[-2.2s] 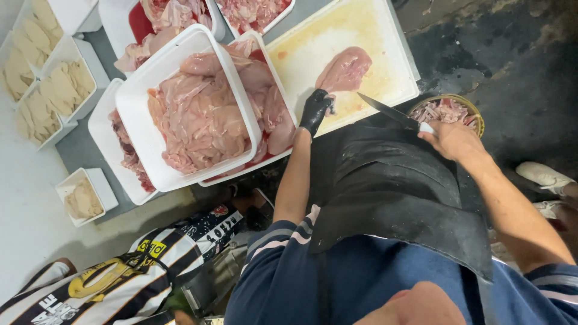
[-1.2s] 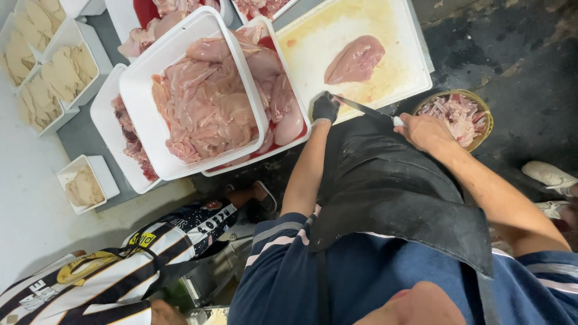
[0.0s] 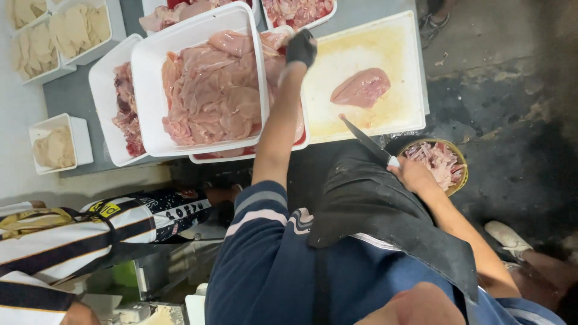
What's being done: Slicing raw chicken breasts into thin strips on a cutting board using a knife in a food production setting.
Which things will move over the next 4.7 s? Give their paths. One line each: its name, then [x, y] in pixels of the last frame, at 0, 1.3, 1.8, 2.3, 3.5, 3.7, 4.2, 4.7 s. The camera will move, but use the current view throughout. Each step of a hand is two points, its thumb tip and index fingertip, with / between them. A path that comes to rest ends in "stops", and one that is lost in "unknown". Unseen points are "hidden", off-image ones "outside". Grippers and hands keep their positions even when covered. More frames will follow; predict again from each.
white-handled knife: [377, 150] [486, 145] [466, 136] [479, 161] [425, 130] [415, 124] [386, 130] [376, 124]
left hand: [313, 39]/[312, 39] [430, 138]/[437, 129] [384, 105]/[388, 89] [403, 101]/[403, 98] [364, 102]/[363, 94] [356, 107]/[356, 89] [359, 100]/[365, 85] [369, 85]/[368, 78]
right hand: [389, 166]/[397, 166] [481, 174]/[482, 181] [465, 166]/[469, 176] [473, 189]/[473, 197] [428, 159]/[435, 164] [422, 147]/[430, 144] [396, 142]/[395, 153] [377, 133]/[379, 141]

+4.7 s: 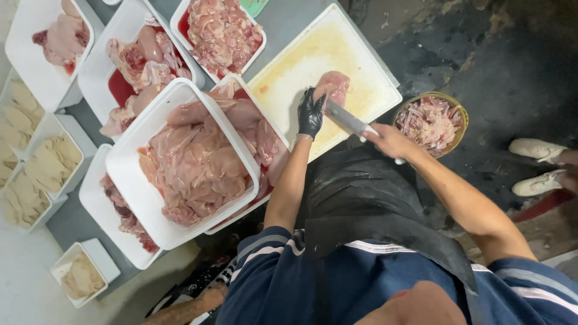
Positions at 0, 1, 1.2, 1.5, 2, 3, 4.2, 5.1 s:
white-handled knife: [355, 124] [383, 121] [382, 117] [370, 116] [354, 138] [386, 111] [377, 117] [368, 123]
raw chicken breast: [331, 91] [328, 93] [322, 93] [325, 92] [318, 100] [349, 93] [352, 90] [358, 97]
narrow chicken strip: [318, 94] [296, 98] stops
left hand: [330, 92]/[325, 86] [327, 91]/[316, 78] [333, 82]/[328, 68] [324, 88]/[328, 76] [270, 58]/[268, 51] [354, 96]/[357, 74] [363, 101]/[361, 76] [365, 113]/[358, 89]
right hand: [360, 132]/[367, 137] [395, 139]/[398, 144] [393, 133]/[401, 139] [385, 131]/[393, 134] [368, 143]/[375, 150] [397, 129]/[402, 138] [381, 127]/[388, 138] [374, 136]/[381, 142]

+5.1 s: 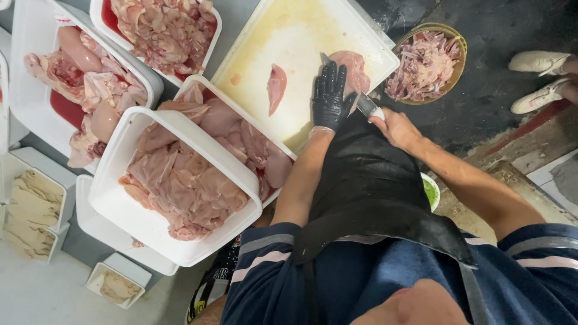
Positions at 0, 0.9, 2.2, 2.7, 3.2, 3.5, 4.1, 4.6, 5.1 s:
white-handled knife: [361, 101] [351, 101] [377, 139] [343, 76] [363, 135] [331, 113] [355, 127] [356, 109] [392, 99]
long thin chicken slice: hidden hidden [315, 60] [305, 62] [280, 94] [280, 93] [150, 147] hidden hidden
left hand: [356, 91]/[344, 66] [356, 91]/[337, 68] [315, 50]/[320, 48] [299, 50]/[299, 43] [264, 89]/[265, 85] [263, 90]/[261, 84] [106, 158]/[94, 152] [219, 155]/[196, 158] [332, 73]/[326, 62]
right hand: [371, 117]/[378, 119] [359, 111]/[369, 111] [396, 154]/[408, 154] [354, 92]/[364, 101] [383, 148]/[398, 151] [351, 128]/[365, 130] [374, 138]/[387, 137] [375, 124]/[385, 118] [412, 120]/[415, 119]

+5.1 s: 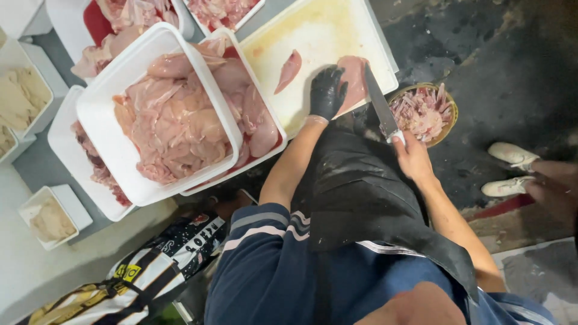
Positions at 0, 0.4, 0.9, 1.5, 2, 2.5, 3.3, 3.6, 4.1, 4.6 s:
white-handled knife: [385, 114] [387, 103] [377, 72] [374, 91] [369, 107] [358, 113] [369, 121] [351, 79] [343, 126] [343, 107]
raw chicken breast: [349, 83] [354, 79] [360, 77] [362, 72] [361, 71] [359, 73] [351, 76] stops
narrow chicken strip: [289, 70] [289, 70] [289, 70] [289, 70] [289, 70] [289, 70] [289, 70] [289, 70] [289, 70] [307, 71]
rounded thin chicken slice: hidden hidden hidden hidden hidden hidden [331, 53] [325, 56] [304, 26] [294, 21]
left hand: [344, 78]/[342, 67] [363, 82]/[363, 58] [366, 83]/[368, 56] [366, 82]/[369, 56] [370, 86]/[369, 57] [372, 93]/[369, 58] [323, 44]/[327, 47] [320, 47]/[321, 45] [304, 30]/[302, 17] [314, 78]/[302, 65]
right hand: [395, 136]/[398, 139] [398, 125]/[401, 133] [378, 93]/[381, 100] [376, 106]/[380, 117] [374, 121]/[378, 129] [361, 126]/[365, 135] [376, 141]/[380, 150] [354, 98]/[358, 104] [352, 139]/[360, 147] [352, 124]/[361, 131]

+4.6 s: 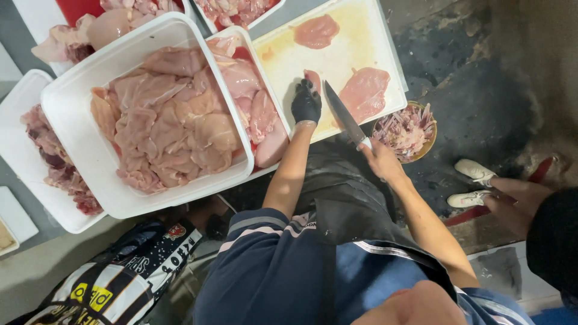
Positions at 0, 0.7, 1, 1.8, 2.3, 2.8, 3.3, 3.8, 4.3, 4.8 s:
white-handled knife: [350, 125] [339, 113] [329, 106] [338, 131] [356, 147] [361, 137] [347, 120] [342, 111] [346, 112] [354, 127]
narrow chicken strip: [311, 84] hidden hidden [308, 86] [313, 79] [325, 71] [324, 82] stops
left hand: [315, 91]/[303, 77] [314, 88]/[304, 72] [311, 88]/[299, 72] [314, 88]/[300, 71] [315, 74]/[309, 59] [325, 61]/[320, 61] [321, 79]/[317, 84] stops
right hand: [359, 143]/[365, 149] [349, 131]/[356, 133] [334, 124]/[339, 120] [347, 149]/[356, 155] [367, 167]/[379, 172] [370, 162]/[378, 169] [358, 144]/[368, 149] [350, 135]/[361, 140] [356, 136]/[366, 136] [364, 151]/[376, 152]

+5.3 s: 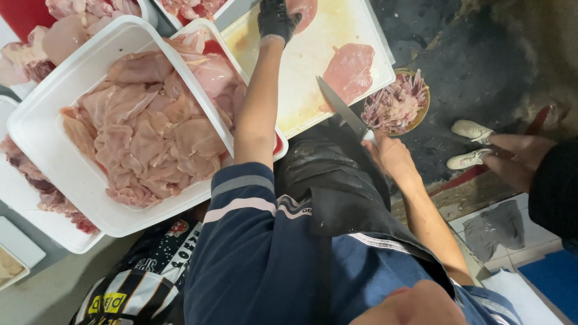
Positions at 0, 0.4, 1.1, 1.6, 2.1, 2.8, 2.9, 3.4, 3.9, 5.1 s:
white-handled knife: [352, 117] [359, 115] [360, 114] [339, 112] [389, 98] [399, 94] [399, 89] [392, 71] [382, 73] [377, 93]
raw chicken breast: [349, 73] [349, 73] [349, 73] [349, 73] [349, 73] [370, 61] [371, 60] [362, 63] [364, 63] [372, 63]
narrow chicken strip: [300, 11] [303, 4] [301, 83] hidden hidden hidden hidden hidden hidden hidden
rounded thin chicken slice: [304, 14] [299, 9] [279, 129] hidden hidden hidden hidden hidden hidden hidden
left hand: [299, 12]/outside [308, 9]/outside [302, 84]/[292, 71] [173, 132]/[131, 133] [347, 78]/[338, 47] [382, 75]/[384, 45] [381, 76]/[384, 45] [374, 73]/[379, 45] [375, 71]/[381, 45] [384, 75]/[388, 43]
right hand: [366, 141]/[377, 142] [373, 138]/[381, 128] [373, 136]/[385, 126] [356, 134]/[366, 122] [398, 124]/[405, 124] [407, 115]/[406, 124] [406, 110]/[404, 120] [393, 90]/[392, 100] [384, 92]/[386, 102] [380, 103]/[383, 114]

